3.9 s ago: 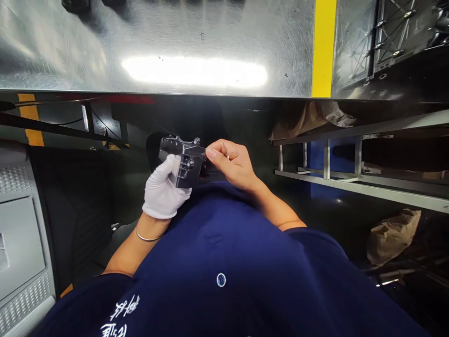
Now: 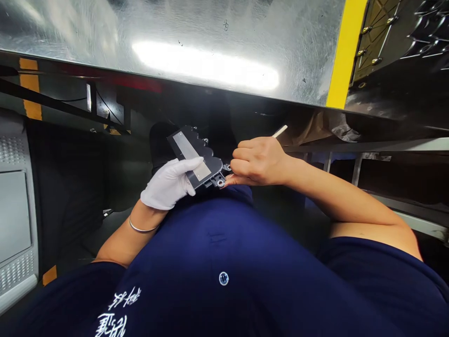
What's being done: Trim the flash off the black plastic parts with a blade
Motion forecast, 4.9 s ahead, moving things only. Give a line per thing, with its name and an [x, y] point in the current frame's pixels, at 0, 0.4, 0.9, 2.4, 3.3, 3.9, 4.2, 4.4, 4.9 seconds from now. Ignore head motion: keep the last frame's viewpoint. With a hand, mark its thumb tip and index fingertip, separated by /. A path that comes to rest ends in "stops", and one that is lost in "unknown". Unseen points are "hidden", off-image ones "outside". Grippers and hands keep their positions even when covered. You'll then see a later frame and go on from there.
black plastic ribbed housing: [197, 158] [194, 155] [195, 155] [215, 150] [208, 184] [208, 179] [207, 179] stops
slim trimming knife: [258, 149] [258, 149] [259, 149] [247, 149] [244, 164] [225, 166] [223, 164] [223, 168] [222, 168]
left hand: [203, 159]/[209, 160] [201, 156]/[203, 157] [201, 155]/[207, 156] [200, 155]/[206, 161] [206, 155]/[184, 178] [195, 149]/[182, 176] [195, 148]/[182, 176] [197, 149]/[183, 176] [193, 146]/[177, 174]
right hand: [223, 188]/[239, 168] [221, 184]/[237, 168] [220, 180]/[237, 166] [226, 143]/[223, 139] [222, 162]/[219, 165] [222, 166]/[220, 176] [223, 164]/[221, 174] [222, 167]/[225, 177] [223, 166]/[227, 179]

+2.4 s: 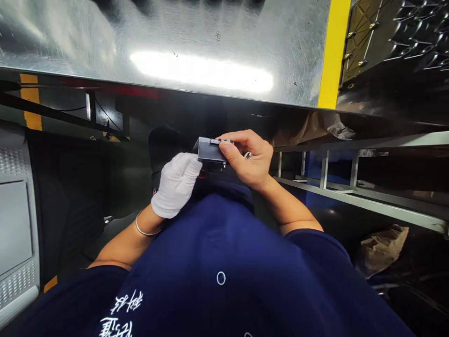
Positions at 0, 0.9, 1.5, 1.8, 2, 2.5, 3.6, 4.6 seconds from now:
black plastic ribbed housing: [211, 154] [206, 187] [205, 182] stops
slim trimming knife: [242, 152] [240, 166] [222, 169] [220, 168] [220, 171] [219, 172] [220, 166] [222, 177]
left hand: [197, 159]/[203, 164] [202, 159]/[183, 182] [191, 154]/[181, 181] [192, 153]/[180, 181] [194, 154]/[181, 180] [190, 152]/[176, 178] [190, 152]/[177, 178] [197, 153]/[179, 178]
right hand: [221, 147]/[219, 143] [219, 166]/[216, 168] [219, 169]/[217, 179] [219, 168]/[218, 177] [219, 170]/[222, 180] [219, 169]/[225, 181] [220, 166]/[221, 176] [224, 175]/[233, 188]

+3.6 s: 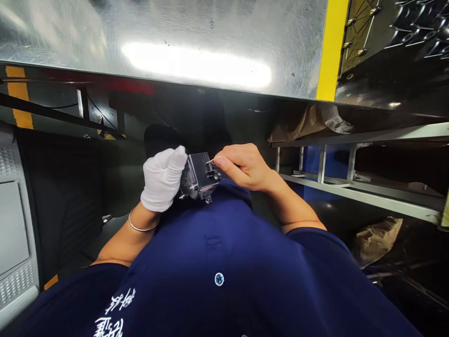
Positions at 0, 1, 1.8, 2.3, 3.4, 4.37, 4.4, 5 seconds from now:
black plastic ribbed housing: [199, 175] [200, 177] [198, 173] [198, 166] [200, 168] [185, 130] [186, 129] [197, 166]
slim trimming knife: [216, 161] [219, 172] [224, 168] [221, 159] [221, 163] [236, 128] [235, 127] [226, 118]
left hand: [185, 146]/[173, 174] [192, 148]/[174, 175] [189, 144]/[173, 171] [190, 142]/[178, 167] [194, 142]/[178, 167] [175, 135]/[181, 135] [176, 136]/[182, 135] [181, 127]/[200, 127]
right hand: [216, 161]/[217, 172] [220, 170]/[230, 183] [208, 190]/[230, 175] [206, 176]/[226, 166] [211, 174]/[232, 174] [209, 142]/[198, 104] [210, 142]/[199, 105] [225, 120]/[216, 131]

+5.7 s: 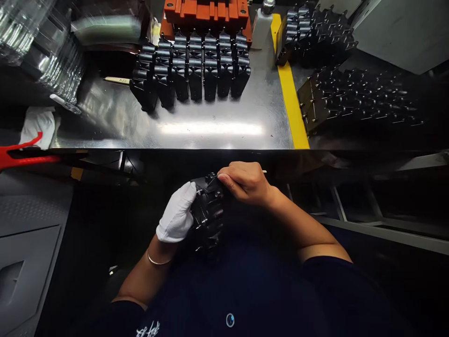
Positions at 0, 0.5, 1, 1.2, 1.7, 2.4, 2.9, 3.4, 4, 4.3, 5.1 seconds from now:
black plastic ribbed housing: [208, 212] [212, 209] [212, 206] [217, 209] [212, 199] [196, 157] [184, 169] [197, 175] [212, 182] [204, 184] [256, 70]
slim trimming knife: [237, 175] [234, 189] [233, 192] [238, 199] [248, 190] [234, 145] [215, 163] [225, 161] [238, 186] [233, 195] [257, 121]
left hand: [200, 183]/[210, 182] [204, 183]/[214, 183] [207, 189]/[209, 197] [211, 194]/[209, 202] [208, 190]/[205, 199] [213, 163]/[208, 152] [196, 173]/[194, 170] unknown
right hand: [220, 177]/[220, 181] [230, 188]/[234, 199] [229, 195]/[243, 204] [240, 207]/[254, 214] [229, 224]/[252, 207] [224, 143]/[216, 148] [216, 166]/[202, 169] [223, 157]/[217, 165] [228, 191]/[219, 177] [216, 210]/[215, 194] [232, 111]/[238, 95]

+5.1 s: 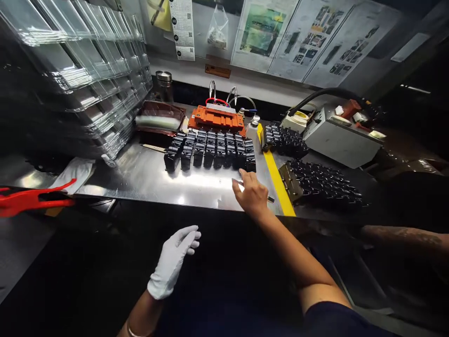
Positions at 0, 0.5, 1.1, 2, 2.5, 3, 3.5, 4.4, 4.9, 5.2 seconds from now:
slim trimming knife: [254, 191] [220, 225] [238, 227] [300, 186] [291, 213] [235, 199] [244, 198] [247, 210] stops
black plastic ribbed housing: [290, 181] [290, 181] [290, 181] [290, 180] [265, 198] [211, 225] [213, 225] [212, 223] stops
left hand: [198, 228]/[199, 227] [195, 217]/[193, 231] [192, 217]/[193, 225] [198, 221]/[198, 228] [232, 222]/[229, 221] [213, 225]/[207, 214] [211, 225]/[207, 214] stops
right hand: [235, 181]/[240, 171] [207, 224]/[203, 214] [228, 224]/[226, 213] [289, 188]/[292, 181] [275, 207]/[276, 207] [231, 197]/[230, 200] [226, 195]/[232, 201] [228, 208]/[235, 215] stops

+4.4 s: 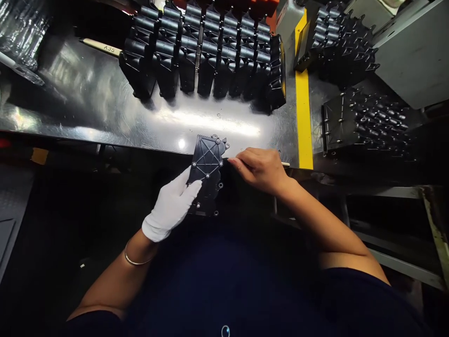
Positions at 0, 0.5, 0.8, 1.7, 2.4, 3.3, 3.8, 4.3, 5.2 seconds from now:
slim trimming knife: [255, 161] [256, 163] [255, 162] [253, 168] [250, 162] [214, 194] [202, 203] [235, 200] [202, 196]
black plastic ribbed housing: [207, 174] [206, 173] [207, 171] [206, 172] [214, 198] [171, 203] [169, 215] [165, 205] [131, 217]
left hand: [201, 180]/[198, 164] [202, 178]/[198, 163] [201, 179]/[198, 163] [202, 179]/[198, 163] [199, 213]/[207, 195] [183, 188]/[179, 181] [169, 198]/[160, 194] unknown
right hand: [229, 158]/[238, 166] [226, 160]/[240, 166] [228, 158]/[239, 167] [229, 162]/[236, 171] [233, 177]/[234, 173] [209, 201]/[205, 197] [196, 206]/[193, 200] [211, 202]/[212, 180] [201, 195]/[204, 200]

